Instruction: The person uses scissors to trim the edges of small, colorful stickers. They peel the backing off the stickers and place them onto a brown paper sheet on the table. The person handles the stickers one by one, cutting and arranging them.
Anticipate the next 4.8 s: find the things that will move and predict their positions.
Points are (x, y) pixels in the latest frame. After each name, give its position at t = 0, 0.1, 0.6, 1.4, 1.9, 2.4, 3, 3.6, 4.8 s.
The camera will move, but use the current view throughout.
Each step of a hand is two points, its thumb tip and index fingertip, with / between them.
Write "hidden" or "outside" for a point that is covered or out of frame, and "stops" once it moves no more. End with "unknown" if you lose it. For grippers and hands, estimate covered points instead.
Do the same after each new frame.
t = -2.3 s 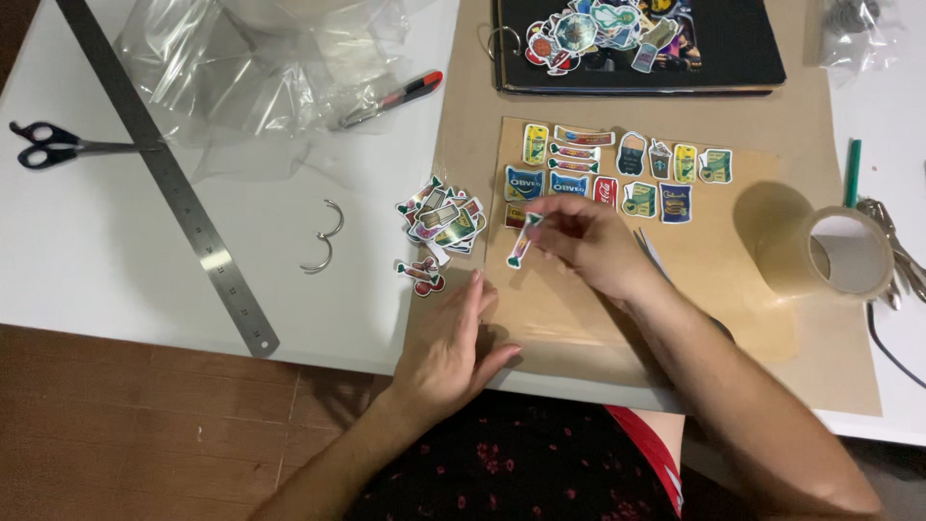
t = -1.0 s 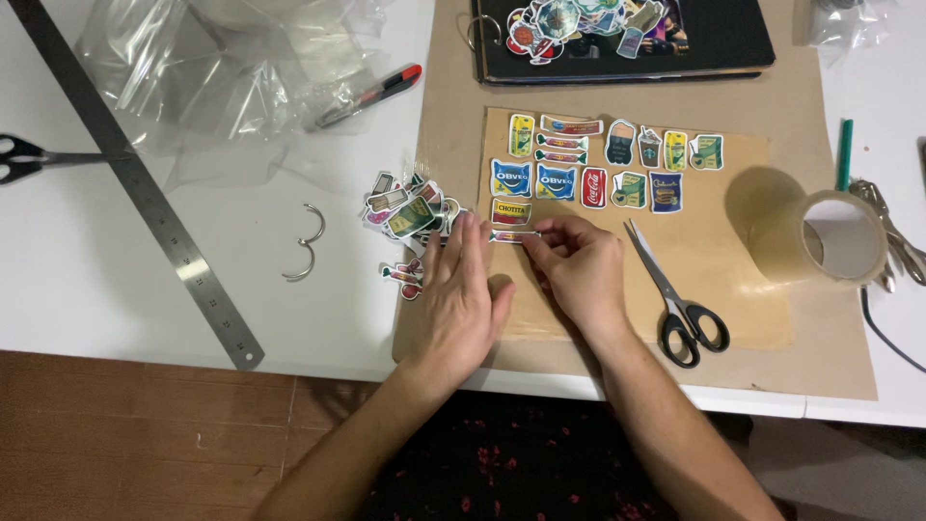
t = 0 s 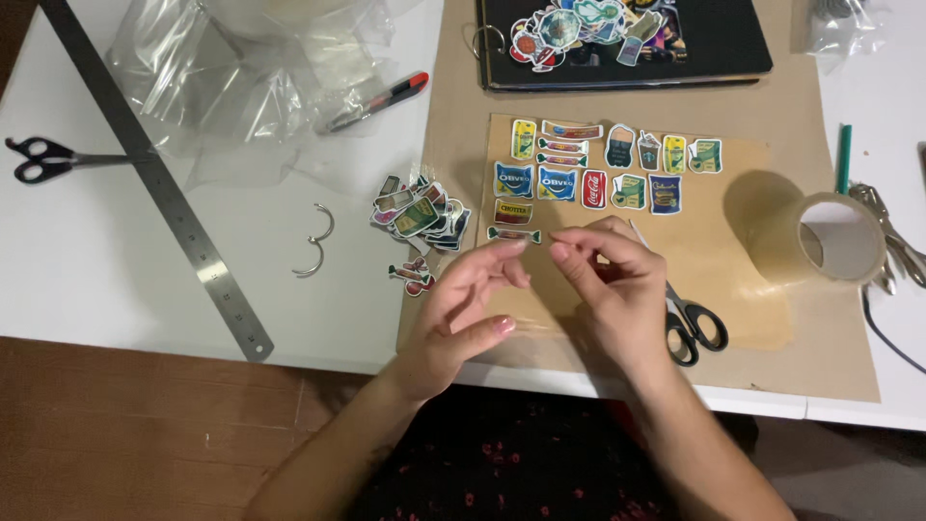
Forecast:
small white-wrapped chocolate bar sticker: hidden hidden (393, 199) (393, 199) (397, 191) (390, 187) (390, 193) hidden (532, 306)
left hand: (513, 328)/(520, 240) (512, 338)/(527, 258) (512, 346)/(492, 272) (417, 230)/(396, 190) (399, 217)/(390, 196) (389, 217)/(380, 186) (386, 217)/(380, 193) (364, 177)/(371, 168) (516, 329)/(524, 301)
right hand: (547, 249)/(553, 234) (552, 259)/(551, 235) (571, 317)/(570, 313) (579, 307)/(587, 283) (577, 304)/(584, 285) (575, 304)/(583, 283) (576, 305)/(583, 286) (575, 306)/(583, 285) (532, 331)/(533, 312)

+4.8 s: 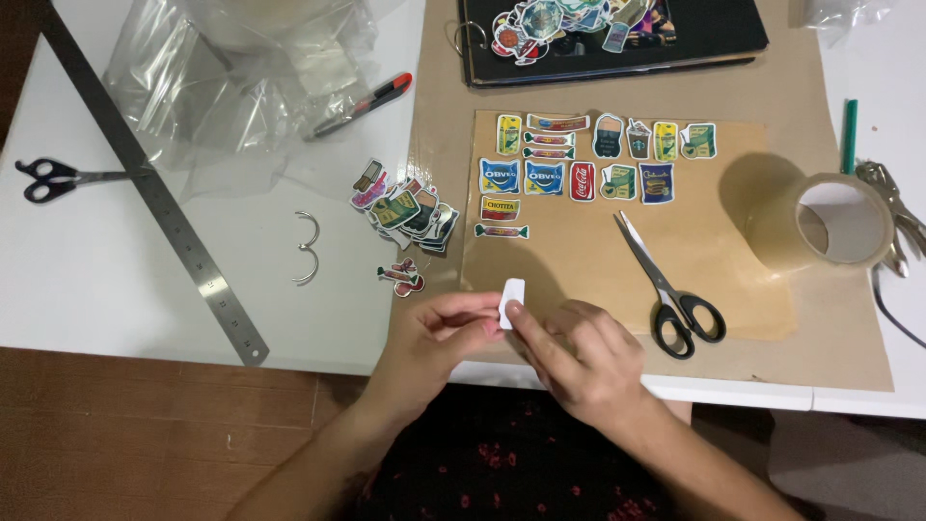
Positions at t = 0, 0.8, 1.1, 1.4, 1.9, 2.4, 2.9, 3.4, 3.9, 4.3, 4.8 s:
small white-wrapped chocolate bar sticker: (511, 304) (554, 250) (546, 215) (539, 217) (540, 212) (649, 148) (698, 180) (686, 184) (687, 183) (686, 177) (697, 180)
left hand: (501, 327)/(509, 298) (525, 291)/(516, 283) (546, 299)/(534, 264) (545, 303)/(534, 262) (544, 303)/(534, 260) (540, 297)/(536, 296) (536, 299)/(536, 295) (540, 309)/(537, 295) stops
right hand: (518, 329)/(516, 309) (573, 239)/(565, 235) (551, 202)/(548, 193) (544, 204)/(538, 195) (549, 207)/(546, 195) (679, 144)/(678, 133) (720, 165)/(712, 157) (696, 169)/(700, 165) (702, 189)/(704, 178) (689, 206)/(679, 203) (687, 271)/(688, 261)

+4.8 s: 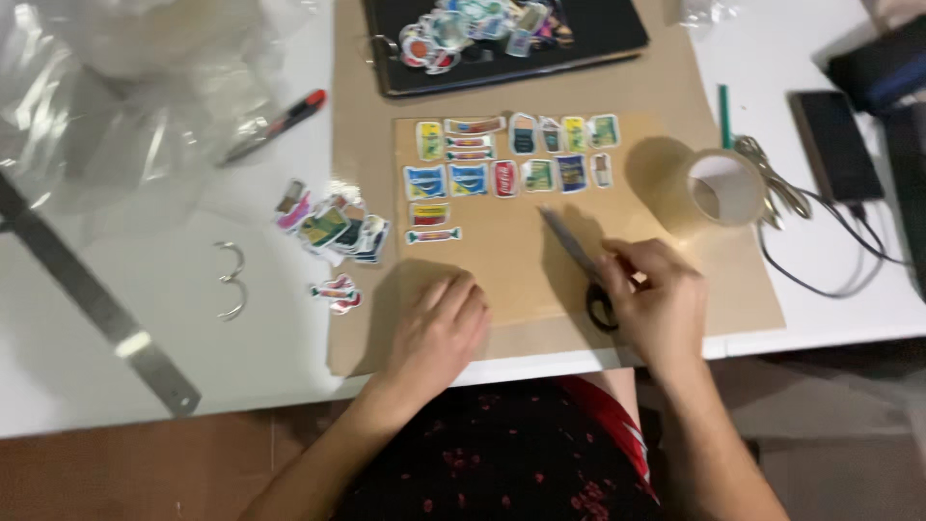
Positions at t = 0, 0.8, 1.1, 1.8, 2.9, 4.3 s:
left hand: (482, 310)/(480, 299) (490, 311)/(489, 301) (492, 313)/(490, 302) (646, 294)/(674, 266) (710, 227)/(724, 182) (559, 302)/(553, 301)
right hand: (606, 258)/(606, 248) (745, 258)/(732, 253) (736, 258)/(739, 242) (730, 248)/(728, 247) (755, 341)/(733, 314) (628, 355)/(619, 302)

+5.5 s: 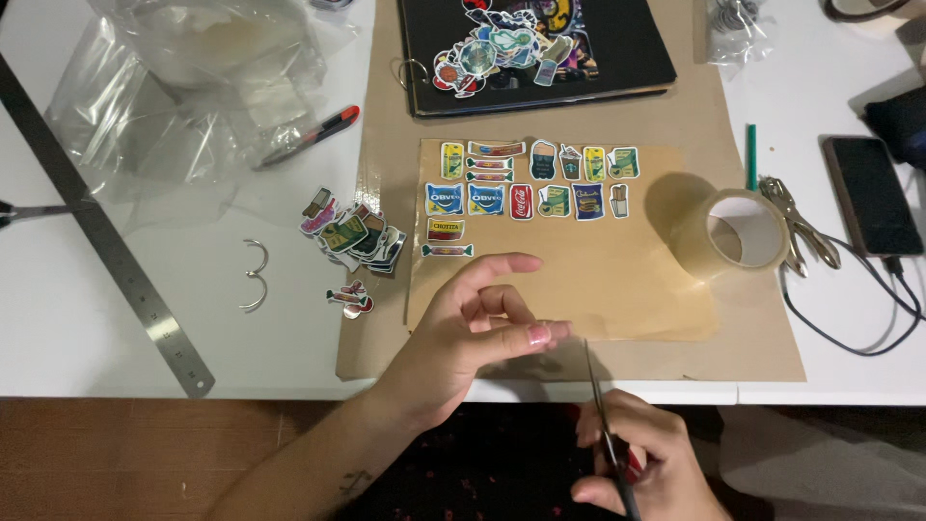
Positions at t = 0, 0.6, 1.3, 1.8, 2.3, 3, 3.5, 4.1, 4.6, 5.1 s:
large black-handled scissors: (603, 427) (577, 411) (576, 395) (638, 337) (632, 361) (647, 369) (623, 292) (613, 298) stops
strip of clear tape: (570, 331) (559, 338) hidden hidden hidden (573, 321) (569, 367) (564, 425) (547, 414) (554, 415)
small snippet of clear tape: hidden hidden hidden (543, 280) (559, 275) (559, 269) hidden hidden hidden hidden
left hand: (543, 334)/(540, 269) (539, 336)/(532, 267) (521, 330)/(520, 296) (495, 313)/(503, 272) (531, 314)/(547, 292) (558, 334)/(558, 331) (532, 388)/(534, 409) (530, 417)/(525, 446) (492, 384)/(513, 441) (498, 399)/(521, 496)
right hand: (579, 496)/(585, 447) (542, 460)/(556, 432) (557, 414)/(579, 393) (626, 374)/(649, 314) (659, 364)/(640, 336) (600, 398)/(625, 340) (615, 341)/(654, 307) (580, 426)/(563, 391) (564, 405)/(562, 400) (570, 398)/(564, 390)

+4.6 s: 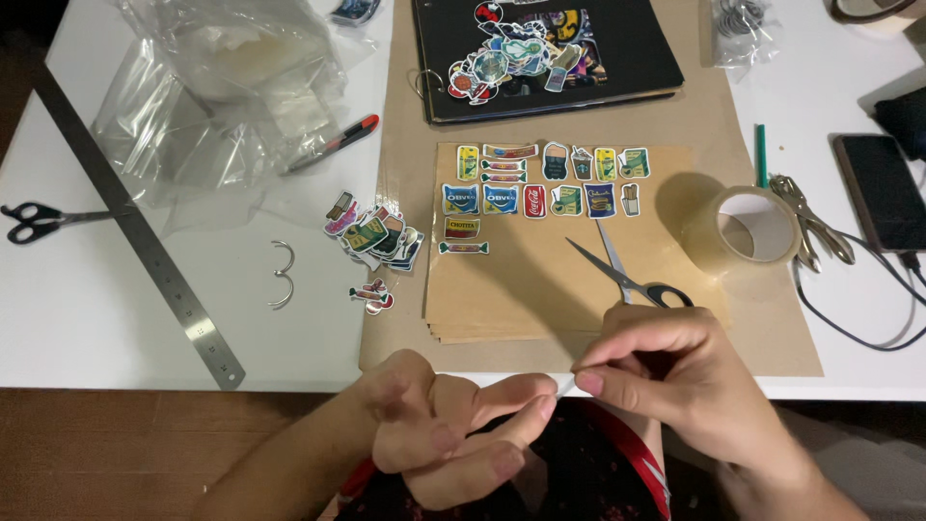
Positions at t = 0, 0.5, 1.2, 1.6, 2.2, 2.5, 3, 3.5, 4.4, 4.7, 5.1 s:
large black-handled scissors: (624, 281) (624, 281) (624, 281) (624, 281) (624, 281) (624, 281) (624, 281) (627, 274) (556, 401) stops
strip of clear tape: (566, 385) (573, 385) (572, 356) (569, 361) (578, 377) (575, 353) (563, 349) (479, 322) (531, 316) stops
small snippet of clear tape: hidden hidden (562, 270) (568, 295) (558, 267) (565, 274) (538, 273) hidden hidden hidden hidden
left hand: (513, 357)/(534, 410) (521, 367)/(544, 454) (565, 351)/(562, 339) (560, 366)/(568, 360) (561, 386)/(571, 322) (567, 352)/(573, 358) (544, 346)/(551, 347) (464, 330)/(471, 326) (516, 325)/(506, 328) stops
right hand: (581, 378)/(580, 373) (587, 373)/(581, 366) (584, 371)/(584, 355) (590, 371)/(591, 361) (591, 375)/(602, 363) (600, 364)/(600, 346) (589, 357)/(576, 352) (644, 325)/(645, 283) (527, 461)/(547, 408) stops

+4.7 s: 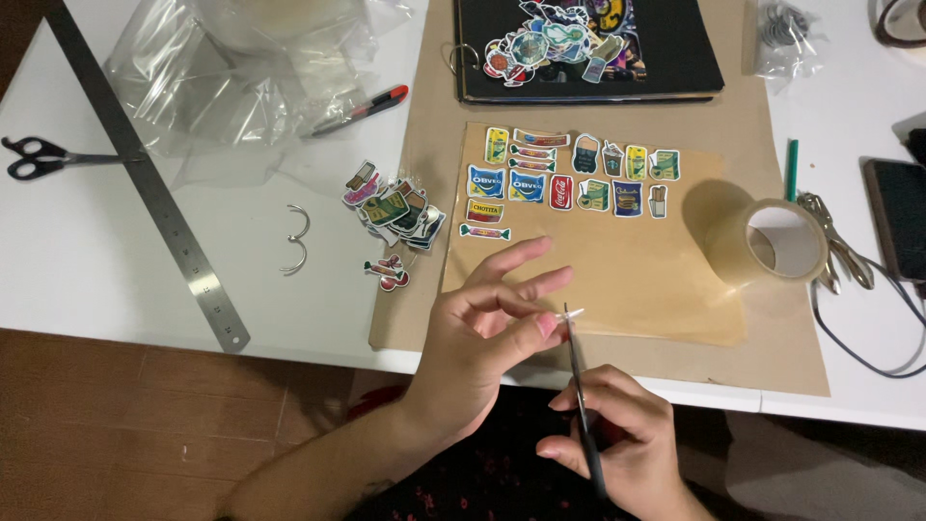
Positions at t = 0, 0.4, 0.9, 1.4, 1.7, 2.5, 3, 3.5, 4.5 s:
large black-handled scissors: (580, 398) (578, 397) (589, 415) (624, 431) (627, 435) (702, 318) (732, 327) (650, 289) (639, 391)
strip of clear tape: (569, 314) (570, 316) (580, 321) (591, 327) (582, 332) (588, 352) (599, 325) (591, 347) (580, 346)
left hand: (554, 321)/(545, 326) (554, 321)/(544, 328) (525, 298)/(543, 272) (565, 343)/(547, 230) (568, 339)/(547, 240) (574, 346)/(526, 249) (563, 321)/(497, 244) (550, 347)/outside (570, 341)/(577, 254)
right hand: (538, 451)/(557, 408) (538, 452)/(556, 409) (583, 493)/(571, 455) (681, 487)/(624, 491) (686, 495)/(622, 490) (618, 353)/(655, 349) (632, 349)/(684, 364) (608, 343)/(644, 327) (598, 378)/(611, 372)

